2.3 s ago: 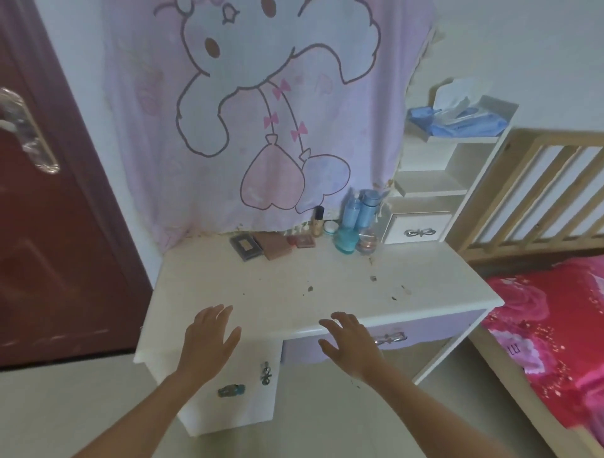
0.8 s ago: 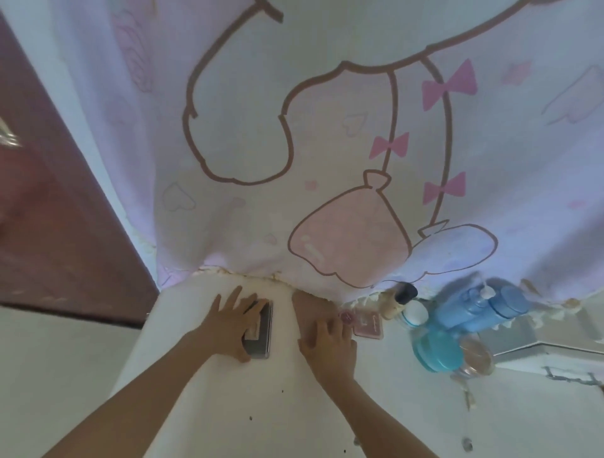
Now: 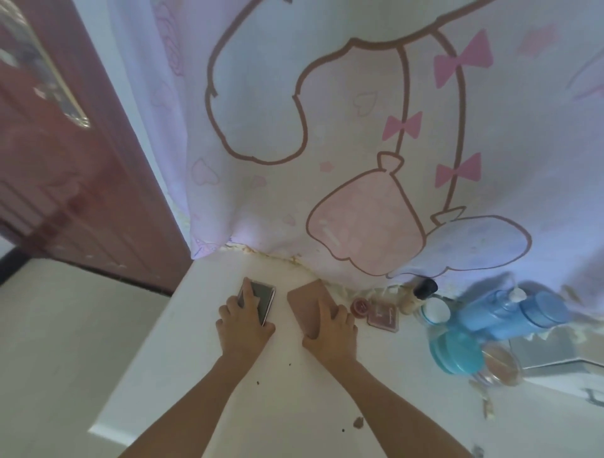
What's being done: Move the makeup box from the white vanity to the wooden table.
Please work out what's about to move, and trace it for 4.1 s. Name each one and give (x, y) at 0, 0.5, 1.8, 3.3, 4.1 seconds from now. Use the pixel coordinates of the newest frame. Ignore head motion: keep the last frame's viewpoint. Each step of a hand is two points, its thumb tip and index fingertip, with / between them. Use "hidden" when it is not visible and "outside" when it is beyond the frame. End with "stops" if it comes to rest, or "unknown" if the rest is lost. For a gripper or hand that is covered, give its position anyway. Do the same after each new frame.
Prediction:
dark grey makeup palette: (256, 302) outside hidden hidden hidden
pink rectangular makeup box: (312, 307) (180, 364) hidden hidden hidden
left hand: (267, 327)/(243, 282) (113, 439)/(14, 431) unknown
right hand: (306, 332)/(321, 297) (214, 411)/(197, 359) unknown

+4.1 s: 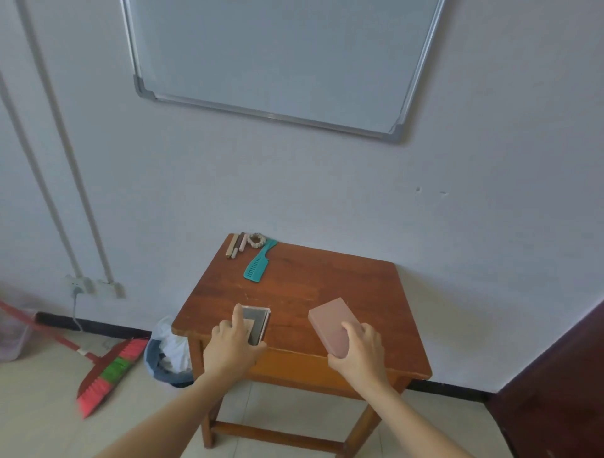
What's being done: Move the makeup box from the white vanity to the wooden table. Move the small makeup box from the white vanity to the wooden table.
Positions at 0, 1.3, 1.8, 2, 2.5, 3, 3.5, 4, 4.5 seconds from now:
dark grey makeup palette: (252, 325) (288, 246) (285, 246) (283, 247) (283, 247) (283, 247) (283, 247) hidden hidden
pink rectangular makeup box: (335, 326) (324, 270) (317, 264) (314, 261) (307, 254) (308, 257) (308, 257) (308, 257) hidden
left hand: (266, 333)/(238, 298) (296, 251)/(281, 238) (295, 250)/(281, 243) (287, 245)/(274, 242) (247, 261)/(238, 267) (248, 261)/(243, 264) (290, 259)/(288, 260) (375, 388)/(375, 378) unknown
right hand: (325, 349)/(342, 318) (315, 272)/(326, 259) (307, 264)/(320, 254) (303, 261)/(318, 252) (295, 252)/(311, 249) (306, 255)/(318, 252) (337, 273)/(352, 271) outside unknown

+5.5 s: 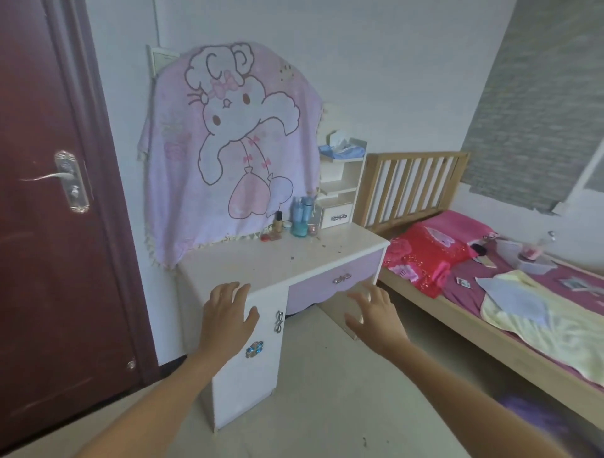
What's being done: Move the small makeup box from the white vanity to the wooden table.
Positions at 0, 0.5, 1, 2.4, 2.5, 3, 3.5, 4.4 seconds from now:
small round red box: (264, 238) (264, 238) (264, 238) hidden hidden (259, 242) (258, 241) (227, 287)
small square clear pink makeup box: (274, 236) (274, 236) (274, 236) (274, 236) (273, 235) (271, 244) (278, 243) (238, 263)
left hand: (255, 308)/(247, 300) (304, 249)/(297, 238) (278, 244)/(270, 246) (271, 243)/(269, 241) (269, 237)/(268, 242) (269, 254)/(262, 246) (261, 241)/(256, 237) (235, 285)/(221, 281)
right hand: (344, 310)/(345, 286) (360, 244)/(359, 232) (320, 242)/(319, 234) (282, 239)/(273, 234) (278, 239)/(270, 235) (272, 241)/(266, 237) (282, 243)/(272, 237) (248, 263)/(231, 261)

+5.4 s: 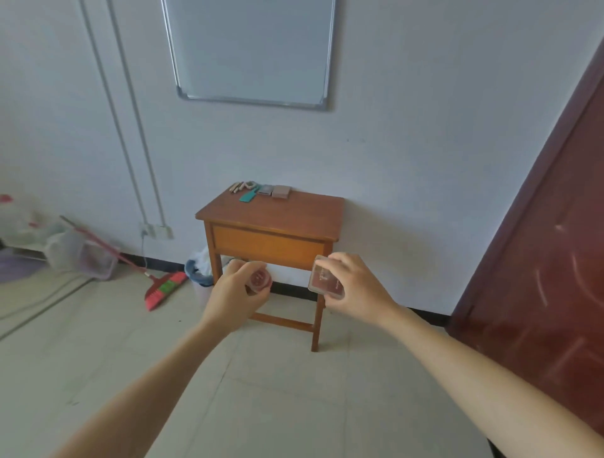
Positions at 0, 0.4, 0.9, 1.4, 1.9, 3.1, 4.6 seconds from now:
small round red box: (259, 280) (266, 256) (236, 220) (226, 212) (241, 196) (261, 197) hidden
small square clear pink makeup box: (327, 278) (327, 238) (285, 211) (268, 211) (277, 194) (272, 199) hidden
left hand: (268, 284)/(266, 262) (275, 261)/(271, 246) (243, 221)/(240, 211) (231, 212)/(230, 205) (246, 196)/(246, 189) (259, 206)/(261, 197) (315, 235)/(329, 238)
right hand: (323, 292)/(315, 259) (325, 249)/(317, 227) (284, 220)/(277, 203) (266, 218)/(264, 205) (275, 201)/(274, 190) (273, 209)/(271, 203) (316, 259)/(335, 255)

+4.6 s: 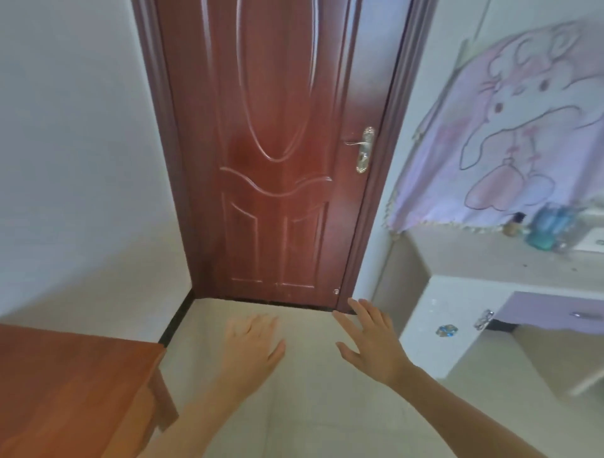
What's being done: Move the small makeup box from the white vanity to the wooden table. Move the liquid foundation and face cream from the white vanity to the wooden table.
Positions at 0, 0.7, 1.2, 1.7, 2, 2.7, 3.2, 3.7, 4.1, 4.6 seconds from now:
foundation bottle with black cap: (513, 225) (513, 225) (513, 225) (513, 225) (513, 225) (513, 225) (514, 224) (503, 228) (497, 231) (504, 229)
left hand: (281, 341)/(275, 324) (483, 288)/(474, 282) (519, 253)/(507, 259) (598, 243)/(580, 244) (563, 244)/(550, 240) (525, 227)/(515, 224) (524, 223)/(518, 225) (514, 225)/(504, 227) (505, 227)/(501, 229) (513, 224)/(512, 227)
right hand: (338, 339)/(338, 311) (549, 333)/(551, 310) (592, 313)/(597, 297) outside outside (575, 251)/(574, 239) (567, 244)/(560, 237) (530, 246)/(525, 237) (518, 234)/(507, 229) (523, 228)/(509, 219)

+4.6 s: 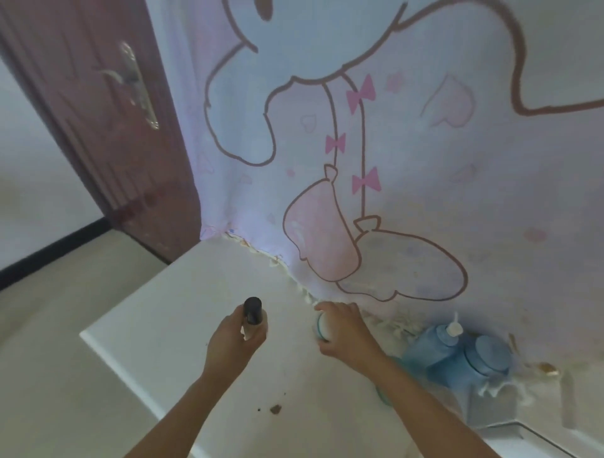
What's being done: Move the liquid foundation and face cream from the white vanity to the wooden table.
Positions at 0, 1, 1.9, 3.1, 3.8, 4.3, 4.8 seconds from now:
foundation bottle with black cap: (251, 317) hidden hidden outside outside outside outside
face cream jar with white lid: (326, 327) outside outside outside outside outside outside
right hand: (315, 335)/(312, 302) outside outside outside outside outside outside

